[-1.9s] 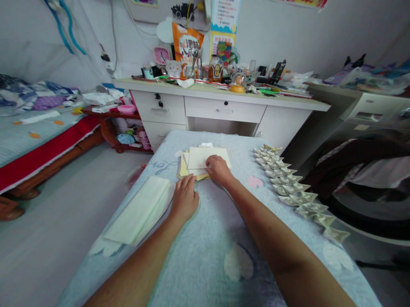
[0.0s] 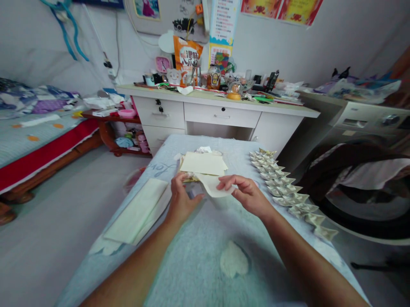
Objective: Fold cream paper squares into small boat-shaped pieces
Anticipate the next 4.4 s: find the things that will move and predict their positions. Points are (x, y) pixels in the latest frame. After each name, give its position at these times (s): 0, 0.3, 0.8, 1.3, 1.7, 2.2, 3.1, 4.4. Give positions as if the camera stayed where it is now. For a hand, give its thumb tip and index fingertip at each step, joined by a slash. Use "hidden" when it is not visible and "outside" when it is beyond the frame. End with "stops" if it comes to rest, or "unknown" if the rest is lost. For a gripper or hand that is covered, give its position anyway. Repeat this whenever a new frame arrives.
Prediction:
cream paper sheet with print on one side: (213, 185) (223, 209) (224, 211) (225, 208) (223, 199) (224, 190) (222, 216) (227, 204)
left hand: (202, 194)/(190, 175) (206, 209)/(213, 209) (209, 216)/(217, 216) (209, 219)/(215, 218) (213, 207)/(216, 201) (213, 204)/(202, 180) (206, 212)/(212, 203) (214, 214)/(215, 195)
right hand: (228, 188)/(226, 191) (244, 215)/(237, 211) (242, 225)/(226, 210) (242, 219)/(232, 220) (237, 211)/(231, 205) (239, 201)/(241, 203) (241, 217)/(229, 209) (236, 208)/(236, 197)

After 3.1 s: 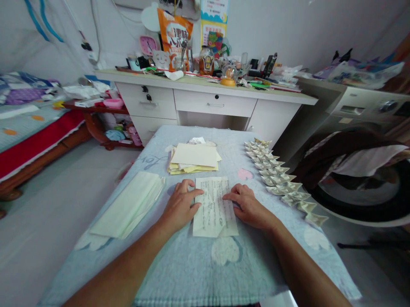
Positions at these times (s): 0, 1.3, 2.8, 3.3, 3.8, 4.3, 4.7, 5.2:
cream paper sheet with print on one side: (214, 206) (219, 195) stops
left hand: (198, 203)/(205, 194) (205, 205)/(207, 187) (210, 207)/(212, 198) (211, 209)/(211, 196) (210, 209)/(211, 196) (210, 208)/(211, 196) (210, 207)/(213, 196) (210, 204)/(213, 198)
right hand: (234, 207)/(222, 200) (228, 199)/(228, 187) (231, 199)/(234, 180) (230, 198)/(233, 181) (231, 198)/(232, 182) (231, 198)/(232, 183) (231, 198)/(232, 183) (229, 199)/(226, 187)

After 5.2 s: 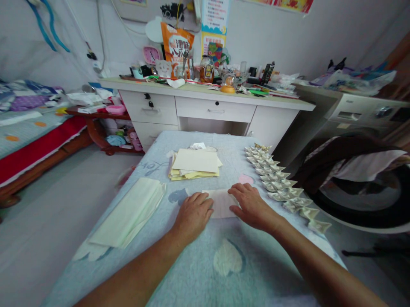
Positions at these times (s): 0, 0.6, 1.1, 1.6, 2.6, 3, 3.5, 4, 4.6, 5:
cream paper sheet with print on one side: (221, 204) (219, 206) (213, 208) (213, 209) (212, 210) (213, 218) (216, 223) (216, 217) (216, 212) (223, 208)
left hand: (211, 211)/(214, 204) (209, 207)/(202, 184) (204, 196)/(205, 198) (204, 196)/(206, 201) (203, 196)/(204, 201) (203, 197)/(202, 204) (207, 199)/(204, 207) (206, 197)/(202, 203) (202, 197)/(203, 188) (205, 198)/(208, 188)
right hand: (231, 206)/(227, 193) (217, 197)/(218, 194) (212, 197)/(213, 197) (211, 194)/(213, 199) (211, 194)/(214, 201) (211, 197)/(213, 198) (207, 198)/(211, 201) (210, 192)/(215, 196) (215, 189)/(216, 192) (218, 189)/(219, 192)

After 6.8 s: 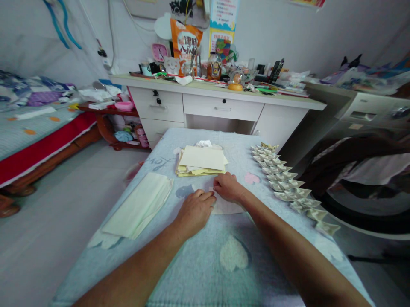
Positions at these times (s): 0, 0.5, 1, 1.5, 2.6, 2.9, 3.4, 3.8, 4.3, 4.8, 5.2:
cream paper sheet with print on one side: (226, 205) (226, 205) (226, 205) (225, 205) (225, 204) (219, 202) (217, 200) (223, 200) (226, 202) (225, 202) (224, 200)
left hand: (212, 208)/(217, 204) (212, 208)/(217, 204) (214, 209)/(217, 202) (213, 209)/(217, 201) (214, 205)/(216, 200) (213, 208)/(217, 198) (208, 210)/(215, 196) (206, 210)/(216, 196) (206, 210)/(215, 195) (205, 211)/(216, 197) (207, 196)/(204, 190)
right hand: (215, 187)/(216, 190) (218, 187)/(216, 190) (217, 187)/(216, 191) (216, 187)/(216, 190) (219, 186)/(218, 183) (225, 202)/(220, 202) (212, 208)/(222, 198) (230, 210)/(237, 187) (248, 212)/(250, 189) (244, 216)/(232, 208) (240, 214)/(236, 215)

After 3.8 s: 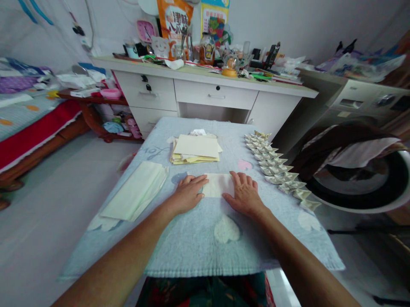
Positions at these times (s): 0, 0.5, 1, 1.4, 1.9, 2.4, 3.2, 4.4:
cream paper sheet with print on one side: (218, 185) (220, 186) (219, 186) (218, 184) (210, 180) (215, 180) (217, 182) (217, 183)
left hand: (202, 194)/(210, 181) (201, 194)/(210, 181) (200, 195)/(210, 182) (202, 181)/(199, 176) (205, 184)/(203, 170) (208, 185)/(193, 160) (209, 188)/(206, 164) (208, 191)/(209, 192)
right hand: (224, 194)/(231, 173) (241, 194)/(243, 173) (237, 198)/(226, 192) (233, 196)/(230, 197) (218, 203)/(213, 203) (224, 196)/(220, 197) (220, 204)/(216, 200) (223, 192)/(226, 197)

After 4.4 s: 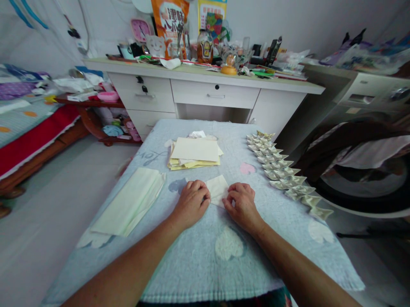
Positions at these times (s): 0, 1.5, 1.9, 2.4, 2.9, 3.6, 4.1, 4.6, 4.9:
cream paper sheet with print on one side: (218, 189) (218, 187) (219, 190) (221, 193) (220, 192) (217, 192) (217, 201) (216, 203) (214, 207)
left hand: (208, 199)/(210, 200) (209, 198)/(211, 198) (208, 199)/(211, 198) (208, 198)/(209, 179) (208, 200)/(208, 170) (208, 188)/(200, 170) (209, 193)/(209, 176) (209, 191)/(200, 168) (208, 195)/(207, 170)
right hand: (225, 200)/(228, 205) (221, 206)/(212, 203) (224, 226)/(217, 210) (243, 225)/(239, 219) (223, 189)/(226, 165) (223, 189)/(225, 185) (220, 189)/(218, 184) (222, 187)/(221, 185) (221, 189)/(220, 187)

